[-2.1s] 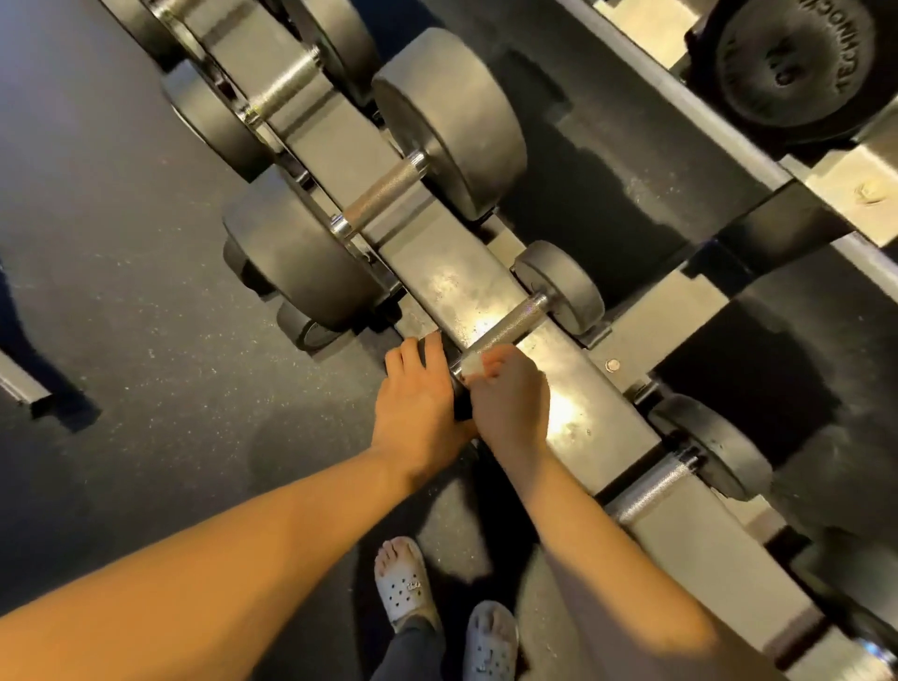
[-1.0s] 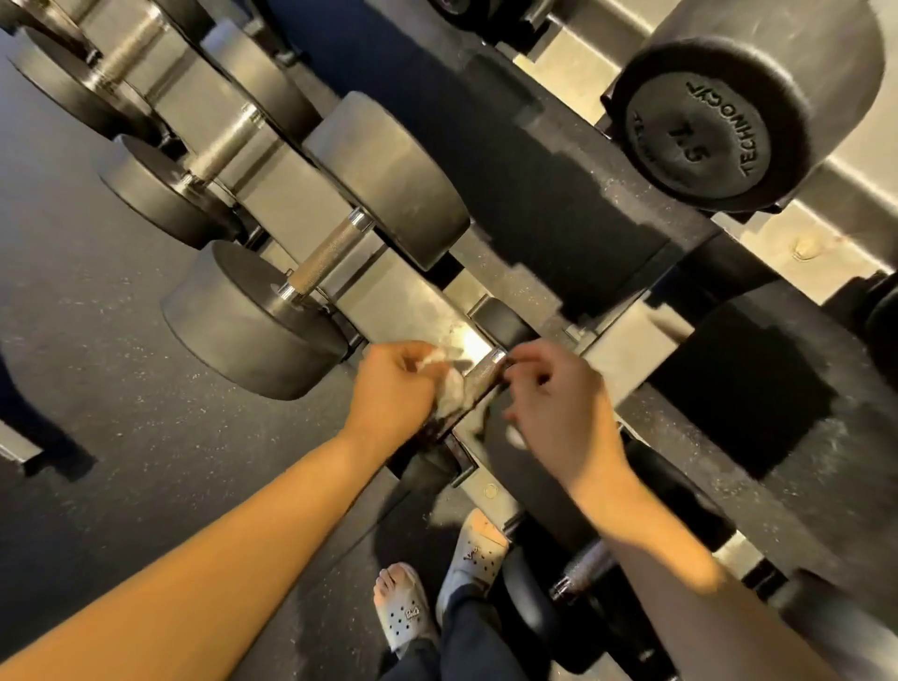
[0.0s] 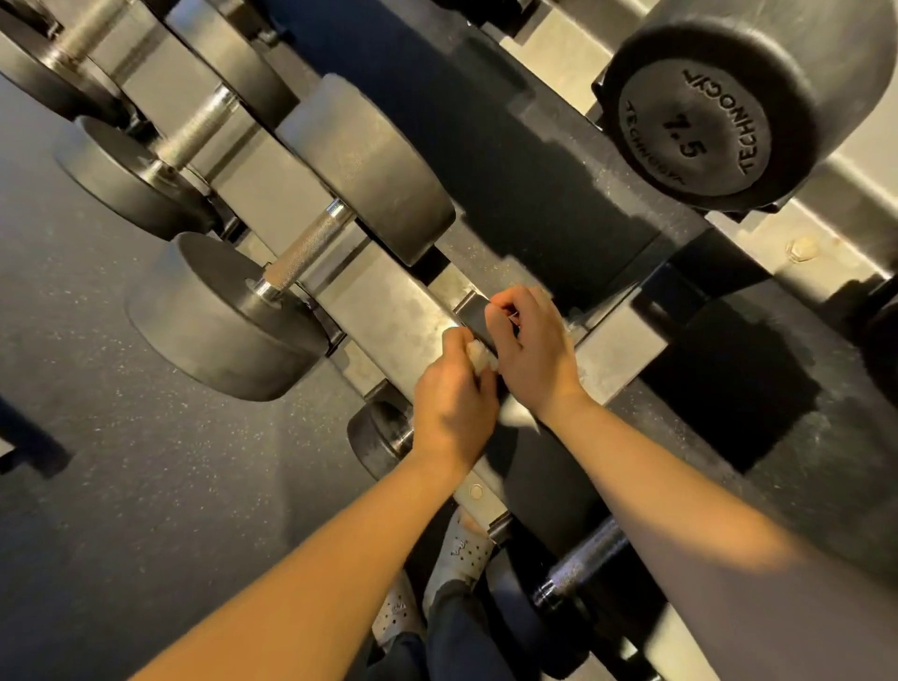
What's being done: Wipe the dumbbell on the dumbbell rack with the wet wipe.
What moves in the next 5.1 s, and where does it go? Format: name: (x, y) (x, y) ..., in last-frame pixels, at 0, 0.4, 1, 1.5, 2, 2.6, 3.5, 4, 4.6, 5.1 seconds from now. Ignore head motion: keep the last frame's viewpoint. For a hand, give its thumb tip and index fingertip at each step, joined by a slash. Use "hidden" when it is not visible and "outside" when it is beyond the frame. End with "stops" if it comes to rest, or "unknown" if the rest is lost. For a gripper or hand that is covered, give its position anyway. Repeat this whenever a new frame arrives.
white wet wipe: (480, 358) (470, 352) (474, 378) (460, 342) (480, 364) (414, 416) (481, 367) (470, 361) (448, 356) (428, 371)
left hand: (483, 367)/(477, 352) (465, 353)/(475, 365) (461, 361)/(479, 373) (473, 345)/(469, 363) (491, 367)/(484, 375) (408, 415)/(399, 419) (474, 374)/(487, 364) (474, 366)/(479, 358) (450, 366)/(450, 374) (412, 381)/(424, 361)

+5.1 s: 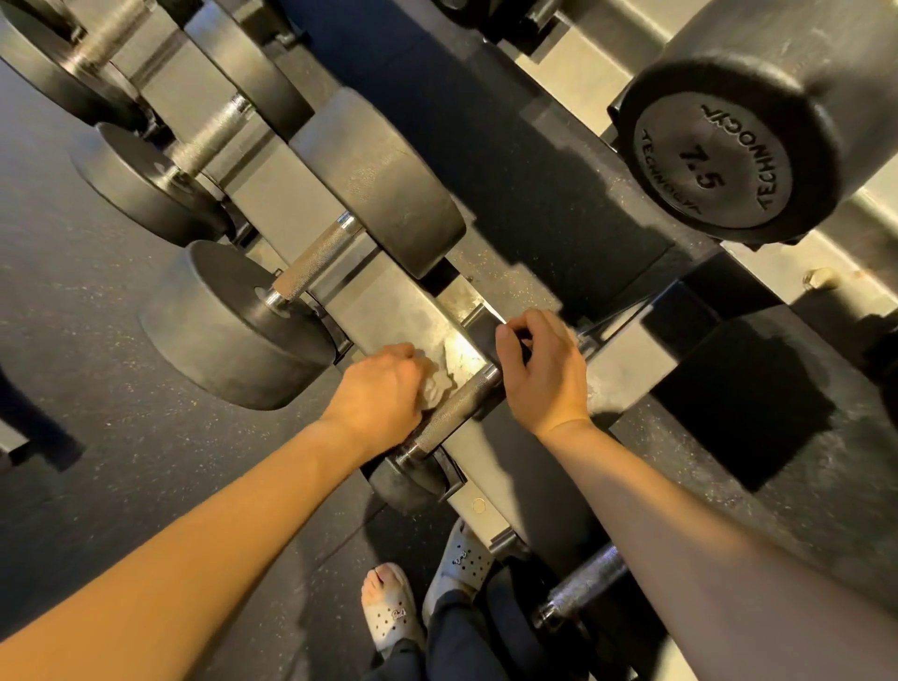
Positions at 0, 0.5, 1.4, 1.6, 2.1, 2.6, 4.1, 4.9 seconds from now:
white wet wipe: (434, 385) (446, 442) (432, 425) (431, 429) (389, 407) (346, 356) (321, 275) (246, 274)
left hand: (418, 394)/(430, 375) (439, 425)/(423, 414) (434, 469)/(419, 446) (432, 470)/(422, 457) (397, 410)/(384, 432) (299, 347)/(195, 259) (290, 347)/(207, 239) (227, 293)/(198, 248)
right hand: (507, 326)/(508, 340) (507, 325)/(509, 342) (510, 324)/(509, 344) (511, 324)/(512, 344) (458, 356)/(452, 339) (353, 355)/(359, 338) (323, 265)/(327, 270) (252, 276)/(261, 276)

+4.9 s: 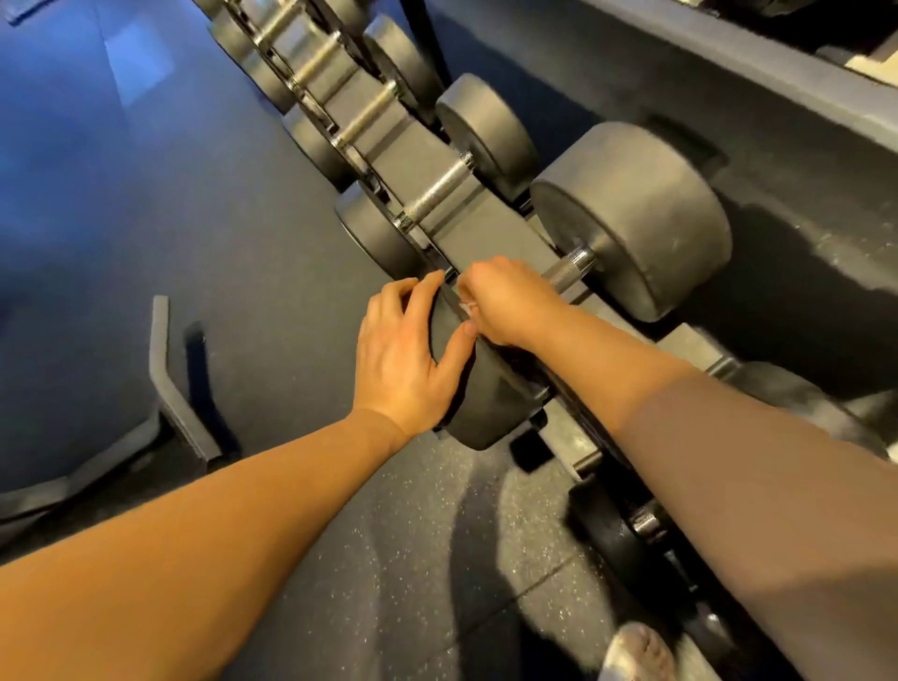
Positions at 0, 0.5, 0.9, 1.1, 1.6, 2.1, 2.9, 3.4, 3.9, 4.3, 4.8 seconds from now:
white wet wipe: (464, 305) (472, 312) (470, 315) (473, 321) (469, 316) (506, 343) (553, 289) (508, 322) (518, 312) (510, 320) (515, 322)
right hand: (470, 307)/(478, 308) (489, 333)/(490, 337) (476, 316)/(480, 323) (486, 327)/(478, 315) (480, 317)/(477, 309) (513, 352)/(495, 329) (543, 287)/(540, 288) (499, 322)/(499, 335) (514, 288)/(529, 314) (491, 298)/(532, 322) (503, 320)/(530, 336)

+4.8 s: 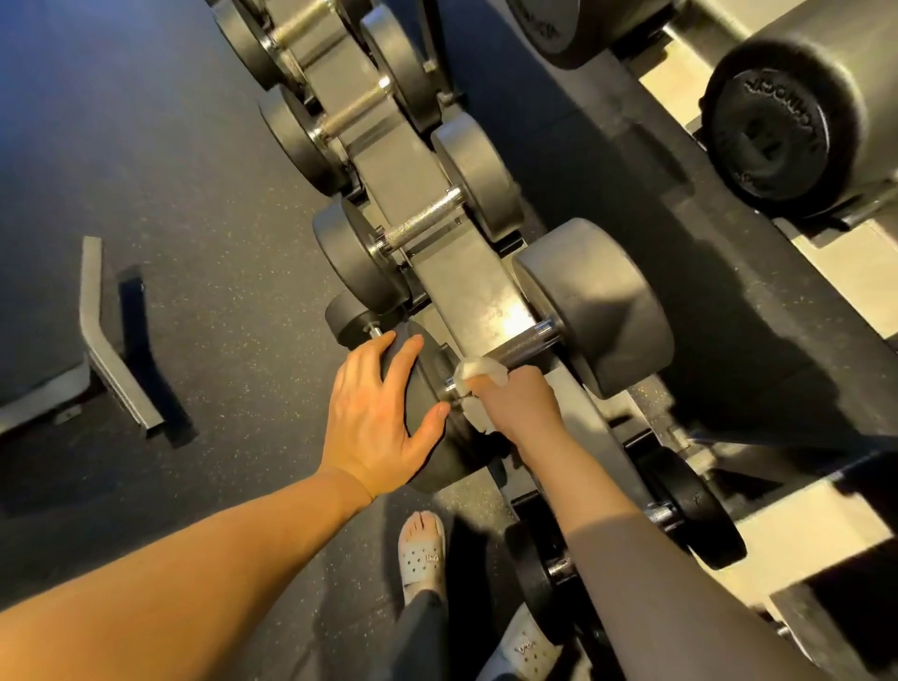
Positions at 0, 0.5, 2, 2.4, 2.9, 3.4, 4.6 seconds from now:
white wet wipe: (480, 375) (492, 358) (528, 333) (532, 306) hidden hidden (534, 331)
left hand: (442, 396)/(413, 340) (484, 350)/(497, 354) (518, 343)/(512, 364) (546, 296)/(539, 330) (487, 339)/(484, 344) (468, 375)/(470, 357) (544, 331)/(547, 337)
right hand: (470, 376)/(491, 385) (487, 371)/(466, 381) (566, 273)/(576, 240) (567, 272)/(576, 240) (568, 274)/(576, 243) (566, 273)/(575, 241) (563, 273)/(571, 238)

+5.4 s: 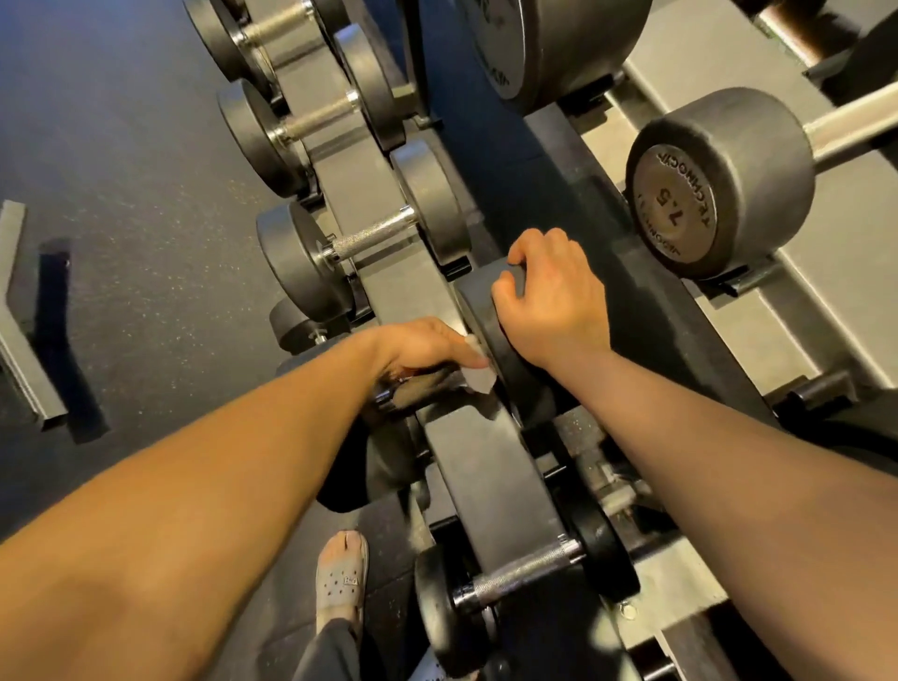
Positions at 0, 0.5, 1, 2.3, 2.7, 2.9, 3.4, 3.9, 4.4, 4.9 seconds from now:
white wet wipe: (477, 358) (460, 343) (457, 327) (475, 352) (466, 359) (462, 363) (464, 356) (467, 348) (420, 396) (438, 382)
left hand: (487, 364)/(479, 370) (473, 377)/(478, 390) (459, 346)/(441, 354) (462, 338)/(475, 341) (431, 366)/(427, 358) (434, 360)/(456, 362) (405, 392)/(401, 390) (460, 340)/(458, 360) (394, 379)/(398, 380) (437, 360)/(434, 386)
right hand: (510, 274)/(519, 268) (512, 275)/(520, 267) (512, 270)/(518, 262) (512, 272)/(519, 263) (507, 269)/(518, 259) (506, 269)/(516, 258) (505, 270)/(517, 257) (509, 270)/(519, 256) (507, 268)/(519, 255) (425, 396)/(434, 377)

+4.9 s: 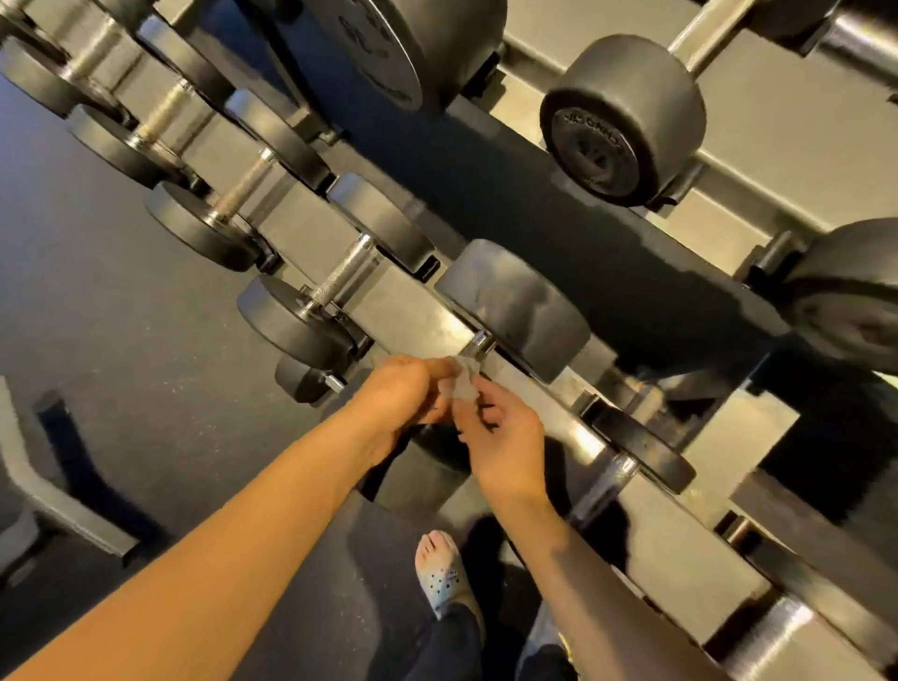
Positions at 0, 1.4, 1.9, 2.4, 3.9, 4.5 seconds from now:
white wet wipe: (462, 381) (489, 364) (449, 381) (371, 350) (364, 248) (355, 271)
left hand: (453, 363)/(460, 386) (378, 386)/(372, 369) (379, 388)/(373, 371) (302, 343)/(257, 312) (325, 340)/(267, 276) (325, 341)/(260, 264)
right hand: (456, 397)/(456, 378) (488, 363)/(492, 363) (441, 383)/(444, 390) (381, 349)/(384, 352) (358, 254)/(362, 256) (348, 268)/(344, 272)

